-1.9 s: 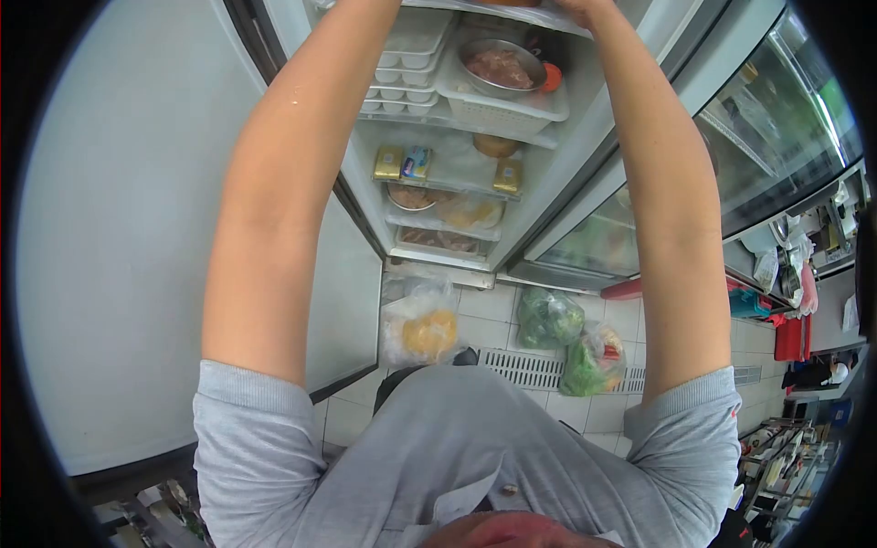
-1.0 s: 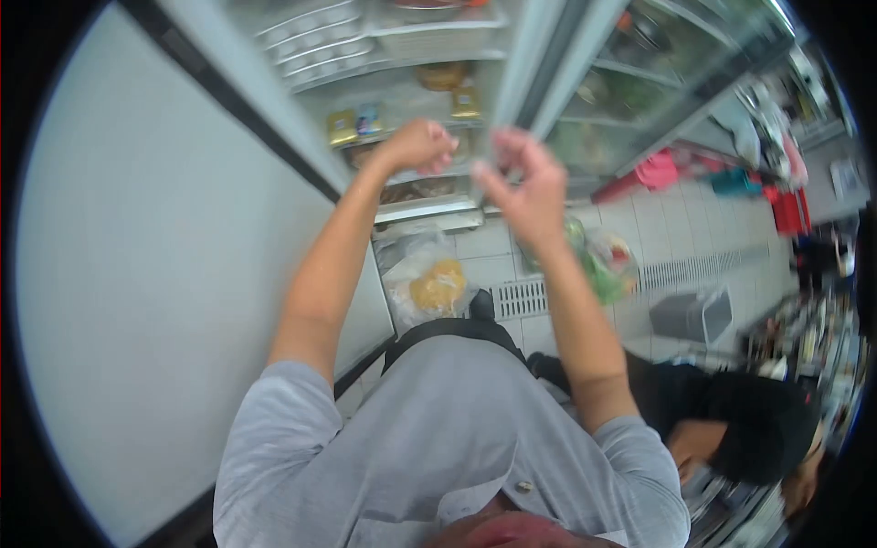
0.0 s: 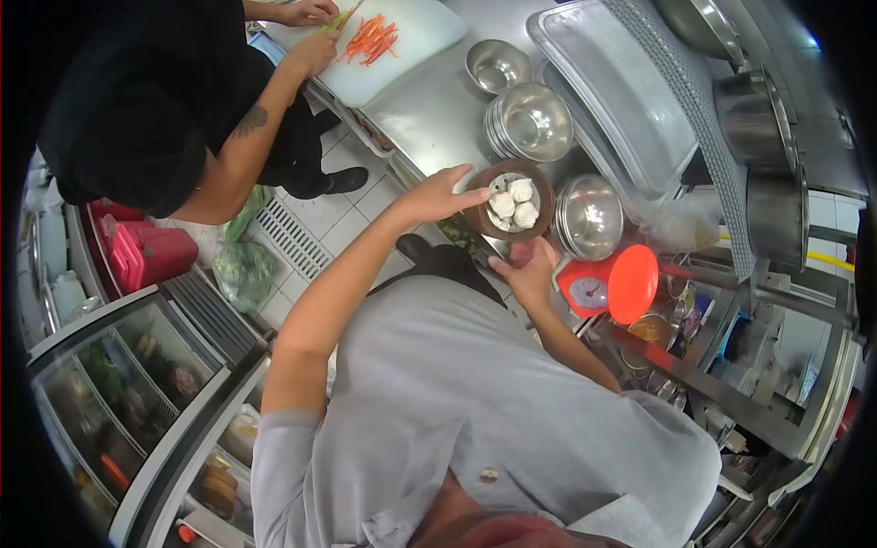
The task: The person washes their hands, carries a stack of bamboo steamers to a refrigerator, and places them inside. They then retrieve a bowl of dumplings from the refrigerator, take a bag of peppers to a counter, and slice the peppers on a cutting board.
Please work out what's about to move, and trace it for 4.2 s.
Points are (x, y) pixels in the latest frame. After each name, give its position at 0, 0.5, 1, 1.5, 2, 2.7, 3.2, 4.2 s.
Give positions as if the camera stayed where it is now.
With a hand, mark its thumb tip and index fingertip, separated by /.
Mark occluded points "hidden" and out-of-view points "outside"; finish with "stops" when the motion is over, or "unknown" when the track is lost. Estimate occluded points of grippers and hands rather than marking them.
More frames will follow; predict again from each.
bamboo steamer stack with white dumplings: (511, 201) (484, 225) (259, 346) (236, 498) (257, 523) (258, 509) stops
left hand: (486, 196)/(465, 170) (491, 210)/(483, 199) (279, 324)/(265, 301) (242, 489)/(241, 480) (267, 531)/(265, 524) (267, 526)/(265, 520) (297, 459)/(297, 453) (404, 411)/(402, 400)
right hand: (490, 260)/(514, 243) (477, 253)/(507, 214) (308, 344)/(281, 303) (251, 473)/(221, 469) (259, 508)/(247, 502) (260, 511)/(249, 509) (274, 367)/(276, 361) (231, 295)/(244, 313)

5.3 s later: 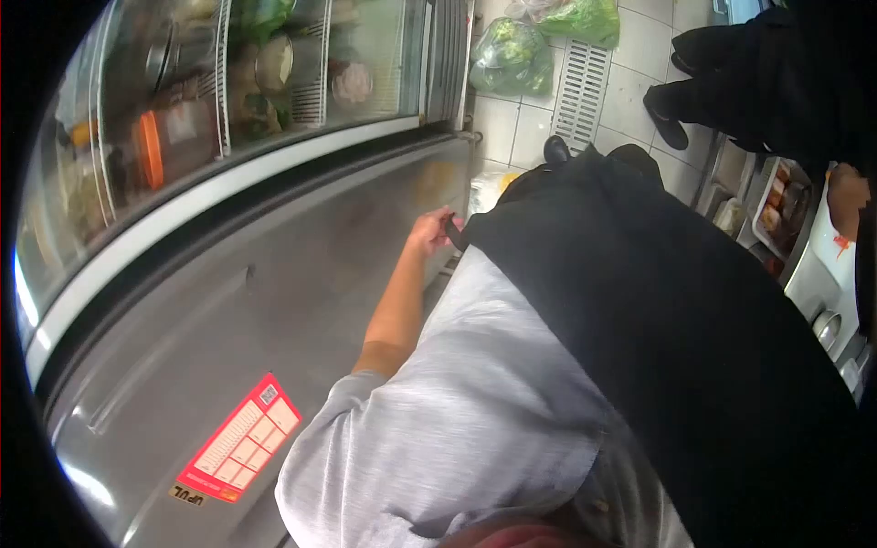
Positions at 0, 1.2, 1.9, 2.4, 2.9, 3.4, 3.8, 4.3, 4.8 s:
left hand: (446, 205)/(456, 214) outside unknown
right hand: (667, 540)/(707, 541) outside unknown

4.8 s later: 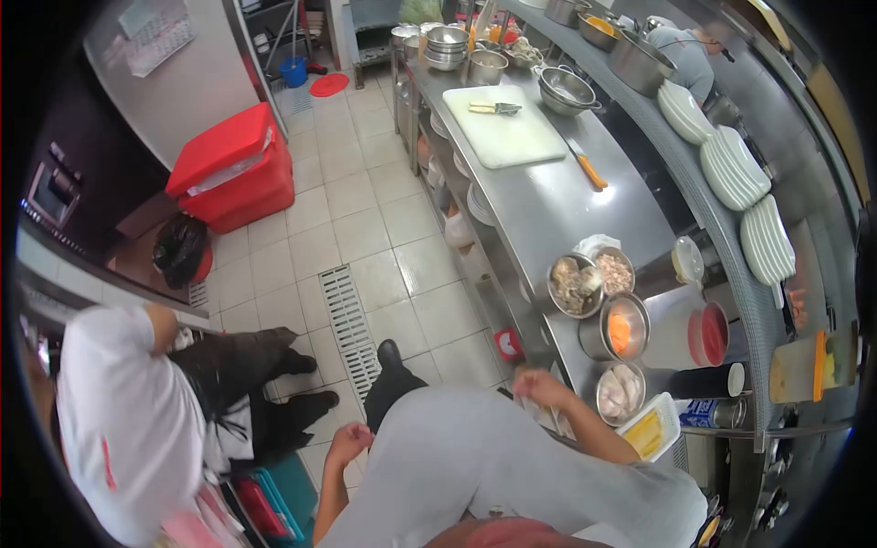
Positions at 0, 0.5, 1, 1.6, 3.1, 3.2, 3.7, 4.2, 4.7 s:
pair of pale-handled metal scrapers: (495, 108) (495, 108) (489, 109) (394, 38) outside outside outside stops
left hand: (369, 438)/(367, 435) (357, 209)/(354, 210) (373, 114)/(373, 116) (410, 25)/(415, 37) outside outside outside (428, 9)/(435, 10) (431, 29)/(440, 26)
right hand: (517, 393)/(518, 394) (479, 168)/(488, 161) (505, 103)/(504, 99) (417, 25)/(414, 13) (414, 64)/(424, 68) (416, 65)/(427, 69) (414, 61)/(421, 66) (406, 7)/(409, 7) (446, 39)/(457, 50)

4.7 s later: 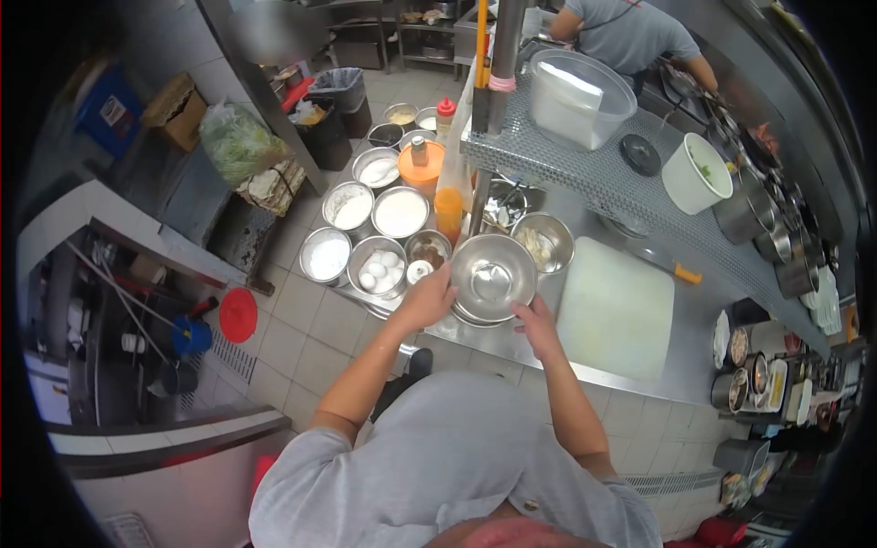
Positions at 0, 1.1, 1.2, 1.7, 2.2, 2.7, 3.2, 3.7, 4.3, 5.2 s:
left hand: (454, 290)/(450, 263) (223, 310)/(229, 299) (221, 286)/(227, 275) (203, 234)/(208, 228) (238, 135)/(245, 133) (316, 59)/(320, 60) (350, 26)/(352, 29) outside outside outside
right hand: (515, 301)/(522, 289) (280, 272)/(285, 270) (280, 258)/(285, 252) (248, 173)/(257, 161) (274, 126)/(281, 123) (365, 55)/(367, 57) (402, 11)/(403, 12) outside outside outside

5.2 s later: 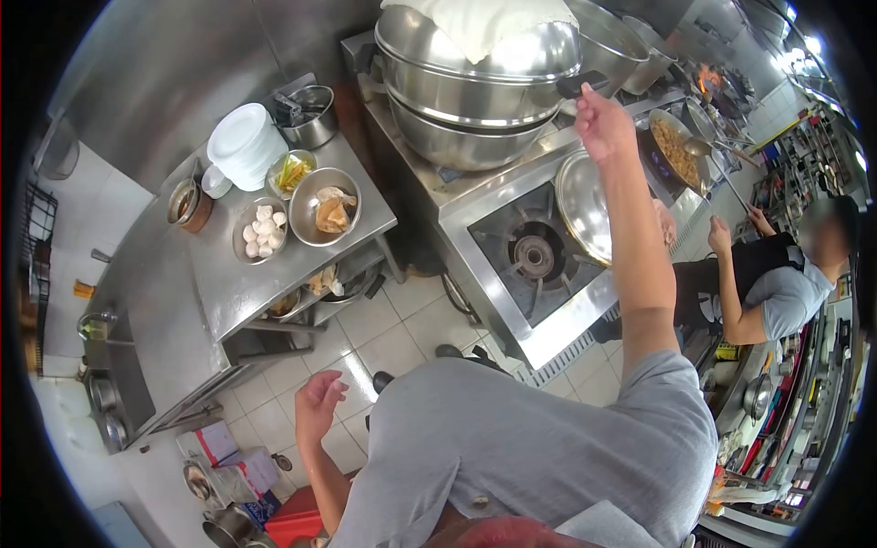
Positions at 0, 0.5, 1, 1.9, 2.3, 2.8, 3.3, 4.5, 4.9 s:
large steel steamer tier with black handles: (473, 95) (472, 90) (445, 95) stops
domed steel steamer lid with white cloth: (477, 30) (477, 30) (473, 34) (471, 36) (492, 10) (481, 11) (477, 37) (486, 25) (486, 25)
steel bowl of white balls: (262, 230) (262, 230) (262, 230) (262, 230) (262, 230) (262, 230) (262, 230) (247, 250) (207, 264)
steel bowl of chicken pieces: (325, 207) (325, 207) (325, 207) (325, 207) (325, 207) (325, 207) (325, 207) (326, 207) (308, 216)
left hand: (338, 383)/(339, 377) (339, 389)/(340, 384) (333, 401)/(334, 394) (318, 367)/(321, 364) (303, 345)/(306, 341) (305, 344)/(307, 340) (304, 352)/(306, 348) (225, 266)/(225, 272) (189, 283)/(190, 290)
right hand: (584, 86)/(585, 93) (587, 77)/(587, 85) (590, 98)/(595, 115) outside outside outside outside (346, 204)/(363, 206) (327, 211)/(330, 213)

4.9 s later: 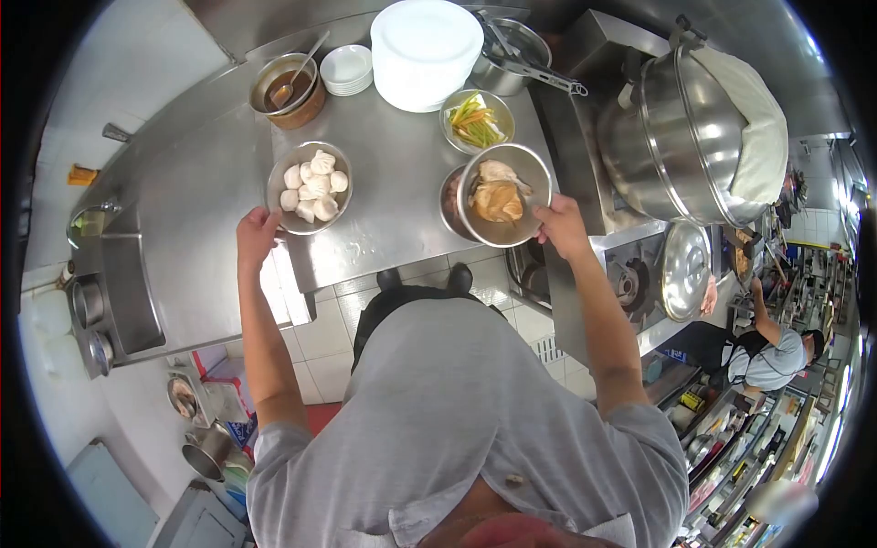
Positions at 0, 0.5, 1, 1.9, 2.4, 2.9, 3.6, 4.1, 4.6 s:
steel bowl of white balls: (310, 188) (303, 180) (303, 180) (303, 180) (303, 180) (303, 180) (303, 180) (303, 192) (265, 237)
steel bowl of chicken pieces: (504, 195) (569, 196) (472, 211) (447, 206) (447, 206) (447, 206) (447, 206) (447, 206) (457, 218)
steel bowl of raw pink meat strips: (452, 204) (466, 203) (343, 255) (345, 489) (350, 514) (333, 489) hidden hidden hidden
bowl of green and orange vegetable strips: (477, 122) (477, 122) (477, 122) (509, 112) (492, 182) (448, 279) (492, 226) (412, 128) (390, 141)
left hand: (276, 210)/(272, 217) (431, 204)/(421, 213) (314, 281)/(312, 288) (362, 498)/(361, 494) (361, 515)/(363, 515) (349, 495)/(352, 497) (260, 298)/(266, 290) (277, 218)/(279, 216) (230, 253)/(234, 254)
right hand: (539, 207)/(536, 208) (590, 222)/(585, 223) (509, 220)/(508, 227) (525, 133)/(518, 135) (519, 203)/(513, 199) (485, 295)/(484, 278) (517, 250)/(511, 243) (445, 134)/(447, 136) (481, 250)/(482, 257)

